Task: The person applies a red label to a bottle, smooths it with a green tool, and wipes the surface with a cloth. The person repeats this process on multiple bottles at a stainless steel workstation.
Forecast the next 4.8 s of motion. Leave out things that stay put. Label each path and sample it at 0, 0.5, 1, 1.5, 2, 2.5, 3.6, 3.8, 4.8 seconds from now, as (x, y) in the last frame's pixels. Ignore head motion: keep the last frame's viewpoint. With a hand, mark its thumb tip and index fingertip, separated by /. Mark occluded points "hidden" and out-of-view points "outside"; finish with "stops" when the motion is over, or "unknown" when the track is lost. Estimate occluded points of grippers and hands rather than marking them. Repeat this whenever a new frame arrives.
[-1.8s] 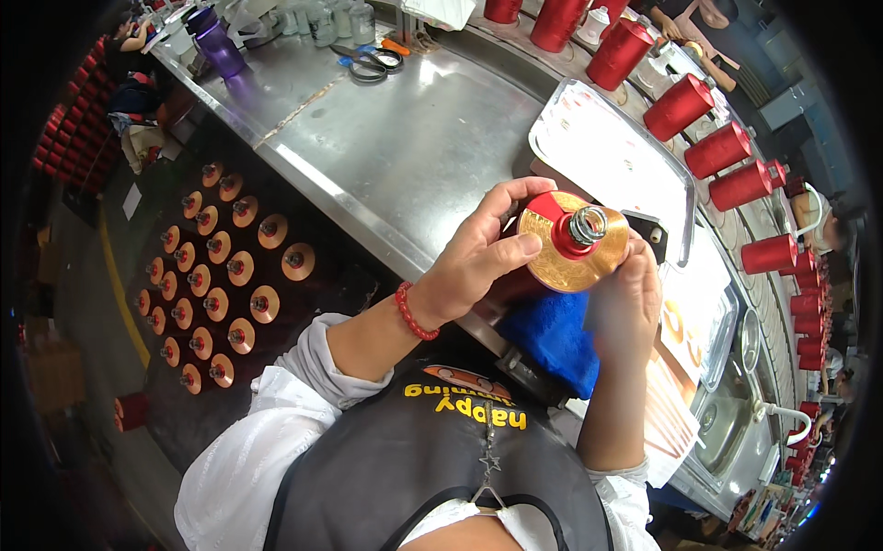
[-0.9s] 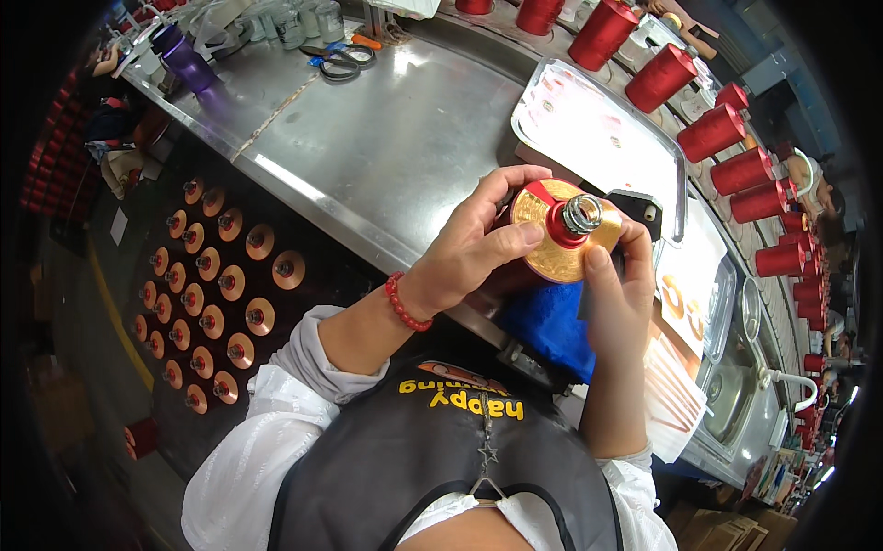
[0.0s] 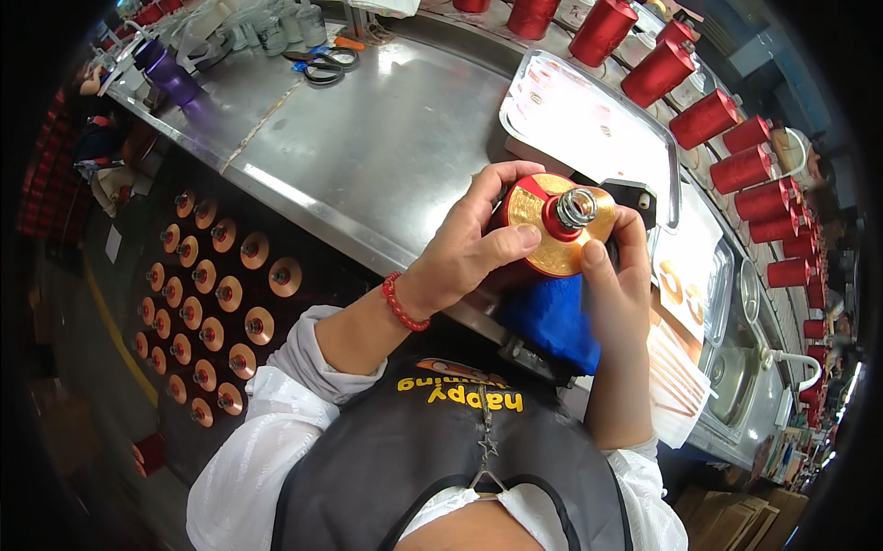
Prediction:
left hand: (537, 230)/(540, 170) (534, 202)/(546, 174) (533, 203)/(552, 176) (538, 224)/(550, 174) (540, 229)/(554, 173) (541, 233)/(551, 170) (527, 197)/(550, 174) (525, 195)/(552, 177) (533, 225)/(552, 180)

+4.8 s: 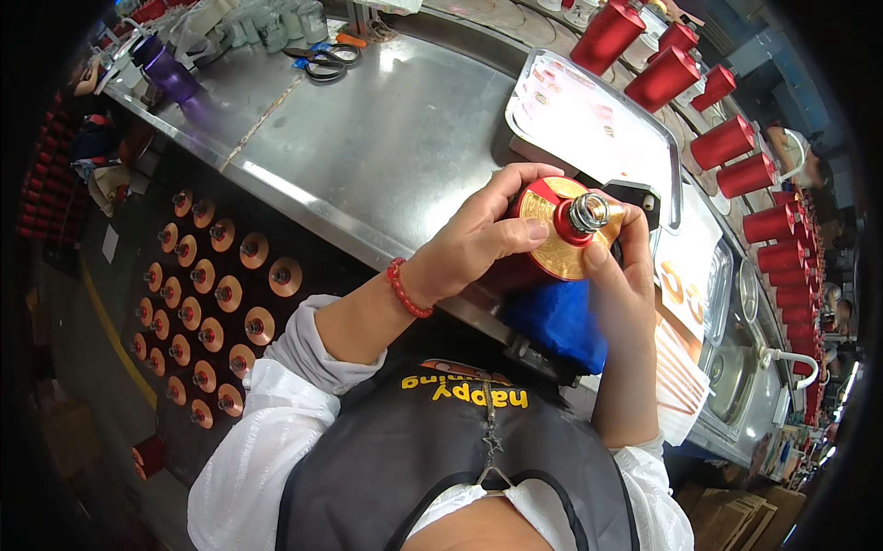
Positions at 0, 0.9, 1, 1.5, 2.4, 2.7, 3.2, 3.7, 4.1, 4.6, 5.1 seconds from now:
red bottle with gold shoulder label: (553, 237) (558, 233) (561, 236) (552, 231) (549, 225) (552, 221) (555, 215) (554, 236) (552, 239) (548, 241) (534, 238)
small grey-white cloth: hidden (524, 275) (518, 234) (514, 263) (540, 266) (510, 248) (532, 254) (505, 195) (516, 188) (507, 201) (476, 172)
left hand: (545, 223)/(560, 180) (546, 329)/(553, 262) (548, 300)/(558, 236) (537, 282)/(560, 280) (552, 303)/(568, 286) (557, 307)/(550, 264) (561, 295)/(573, 269) (548, 260)/(520, 205) (540, 258)/(516, 189) (552, 274)/(522, 214) (506, 228)/(514, 183)
right hand: (589, 243)/(591, 200) (580, 259)/(590, 205) (579, 260)/(592, 207) (584, 247)/(590, 224) (584, 250)/(589, 223) (593, 226)/(591, 212) (590, 225)/(591, 194) (591, 236)/(589, 225) (583, 239)/(591, 229) (581, 246)/(591, 235) (612, 247)/(593, 208)

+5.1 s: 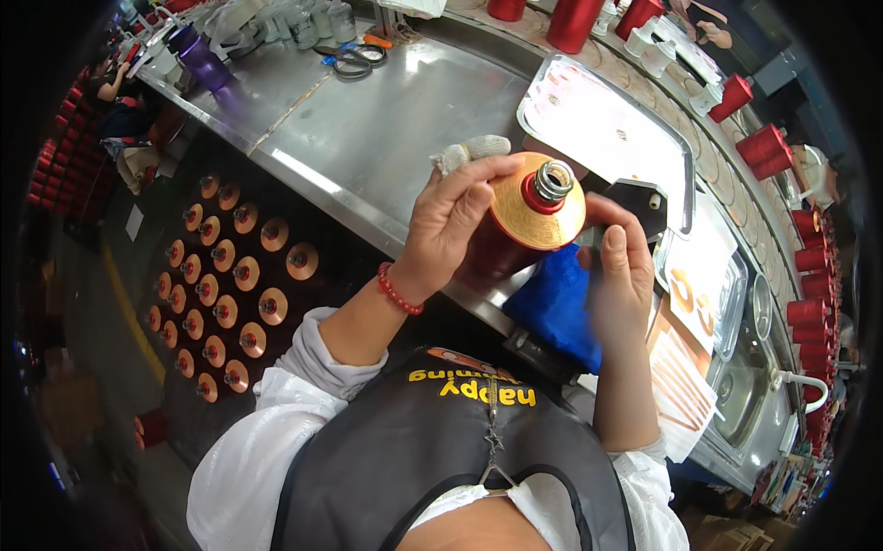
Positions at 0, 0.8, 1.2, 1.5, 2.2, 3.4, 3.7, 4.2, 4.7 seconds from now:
small grey-white cloth: (472, 152) (491, 149) (491, 148) (491, 148) (491, 149) (492, 147) (470, 174) (473, 156) (545, 252)
left hand: (496, 200)/(510, 166) (524, 226)/(514, 153) (523, 226)/(515, 153) unknown
right hand: (604, 228)/(588, 193) (557, 213)/(570, 177) (560, 206)/(567, 177) (554, 213)/(567, 178) (554, 218)/(566, 176) (563, 209)/(565, 178) (533, 212)/(559, 166) (521, 255)/(559, 169) (545, 251)/(569, 173)

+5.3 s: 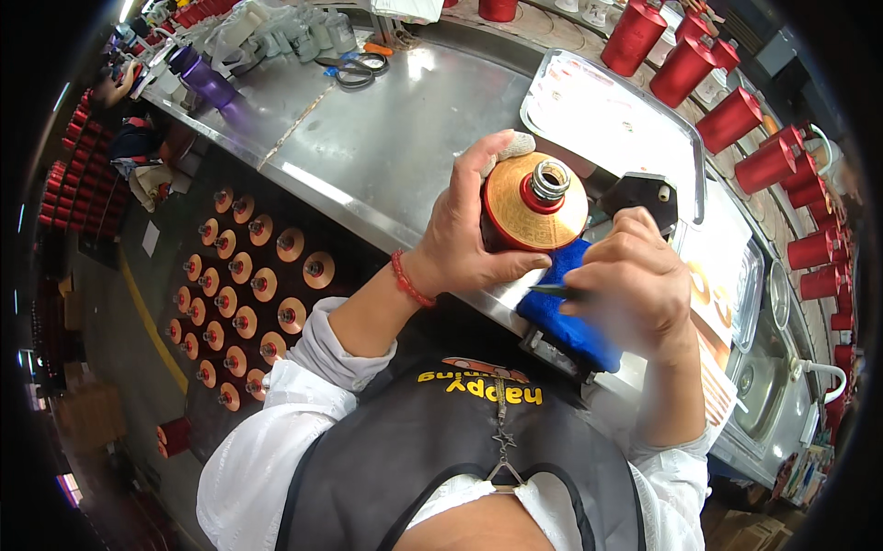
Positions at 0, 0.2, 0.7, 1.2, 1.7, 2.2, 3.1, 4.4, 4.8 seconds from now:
red bottle with gold shoulder label: (533, 209) (534, 207) (538, 214) (546, 214) (534, 220) (534, 203) (542, 195) (525, 160) (517, 138)
green squeegee card: (555, 289) (615, 216) (609, 185) (602, 161) (564, 165) (576, 138) (532, 131) (554, 175) hidden
small grey-white cloth: (512, 146) (513, 146) hidden hidden hidden hidden hidden (497, 112) (475, 110)
left hand: (548, 265)/(501, 136) (539, 267)/(501, 138) (541, 264)/(524, 156) (550, 269)/(530, 157) (553, 284)/(512, 151) (535, 240)/(536, 159) (534, 216)/(542, 147) (519, 166)/(536, 120) (503, 153)/(491, 110)
right hand: (568, 288)/(578, 266) (609, 199)/(620, 196) (606, 162)/(613, 159) (590, 143)/(598, 130) (566, 155)/(570, 145) (561, 125)/(569, 111) (512, 130)/(503, 114) (568, 203)/(569, 173) (553, 171)/(554, 106)

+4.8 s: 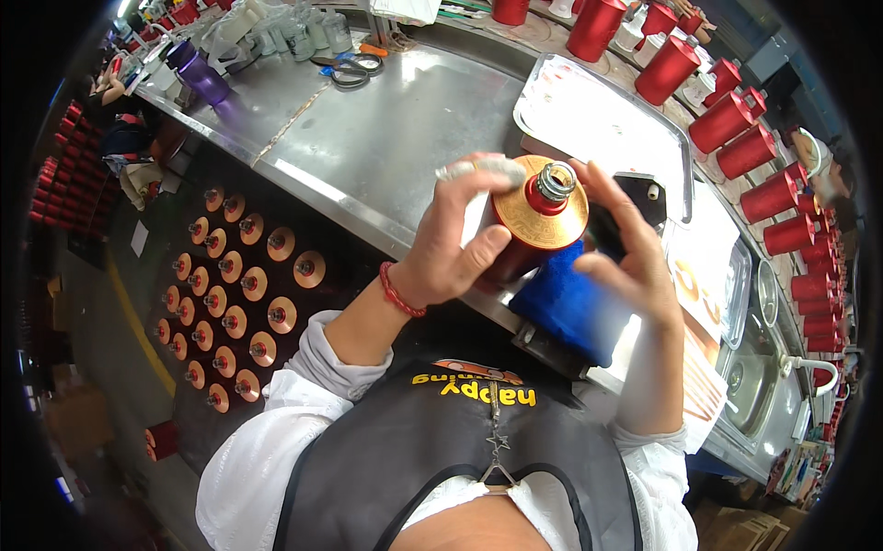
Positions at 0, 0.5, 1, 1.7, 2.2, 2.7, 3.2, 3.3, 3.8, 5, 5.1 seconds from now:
red bottle with gold shoulder label: (531, 218) (544, 202) (544, 210) (534, 218) (532, 219) (533, 219) (531, 220) (533, 221) (539, 222) (527, 203) (527, 201)
green squeegee card: hidden hidden hidden hidden hidden hidden (596, 199) (585, 189) (596, 163) (575, 255) (562, 255)
small grey-white cloth: (480, 169) (543, 222) (501, 205) (498, 180) (505, 227) (491, 215) (512, 160) hidden hidden (461, 160) (459, 158)
left hand: (510, 233)/(501, 174) (568, 258)/(579, 237) (545, 270)/(528, 216) (499, 258)/(496, 184) (537, 293)/(532, 237) (527, 270)/(513, 218) (546, 264)/(499, 152) (546, 265)/(503, 155) (545, 273)/(519, 161) (546, 270)/(512, 150) (548, 266)/(506, 149)
right hand: (570, 255)/(588, 165) (527, 247)/(573, 160) (525, 256)/(579, 165) (511, 267)/(590, 160) (513, 264)/(585, 164) (512, 265)/(585, 167) (599, 186)/(607, 159) (590, 166)/(597, 143) (577, 145)/(580, 125) (577, 261)/(592, 235) (573, 267)/(585, 239)

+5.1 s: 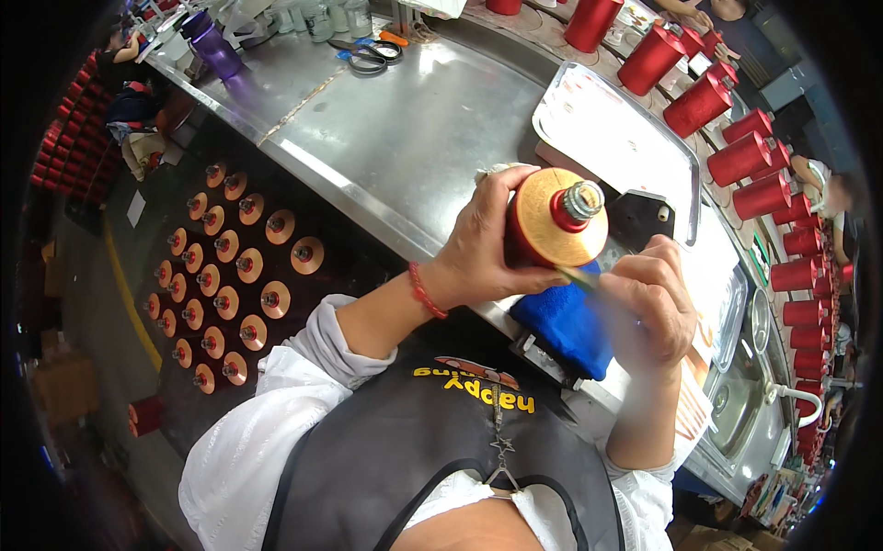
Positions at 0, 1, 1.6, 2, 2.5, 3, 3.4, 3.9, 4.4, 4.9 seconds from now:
red bottle with gold shoulder label: (552, 223) (530, 198) (530, 202) (536, 204) (535, 186) (573, 246) (587, 239) (594, 240) (602, 242) (602, 239)
green squeegee card: (582, 280) (586, 232) (605, 192) (557, 105) (559, 95) (682, 314) hidden hidden hidden hidden
small grey-white cloth: (491, 172) (464, 164) (472, 165) (482, 165) (495, 141) hidden hidden hidden (565, 196) (562, 195)
left hand: (563, 285)/(538, 170) (548, 252)/(495, 146) (552, 262)/(507, 151) (552, 263)/(512, 154) (540, 246)/(514, 134) (620, 195)/(598, 195) (619, 195)/(594, 169) (581, 213)/(582, 188) (577, 236)/(576, 199) (576, 239)/(576, 201)
right hand: (590, 292)/(607, 269) (579, 222)/(589, 218) (584, 182)/(588, 178) (536, 110)/(546, 104) (550, 82)/(557, 75) (694, 300)/(688, 280) (697, 341)/(696, 325) (690, 365)/(691, 351) (653, 173)/(638, 155) (667, 172)/(652, 155)

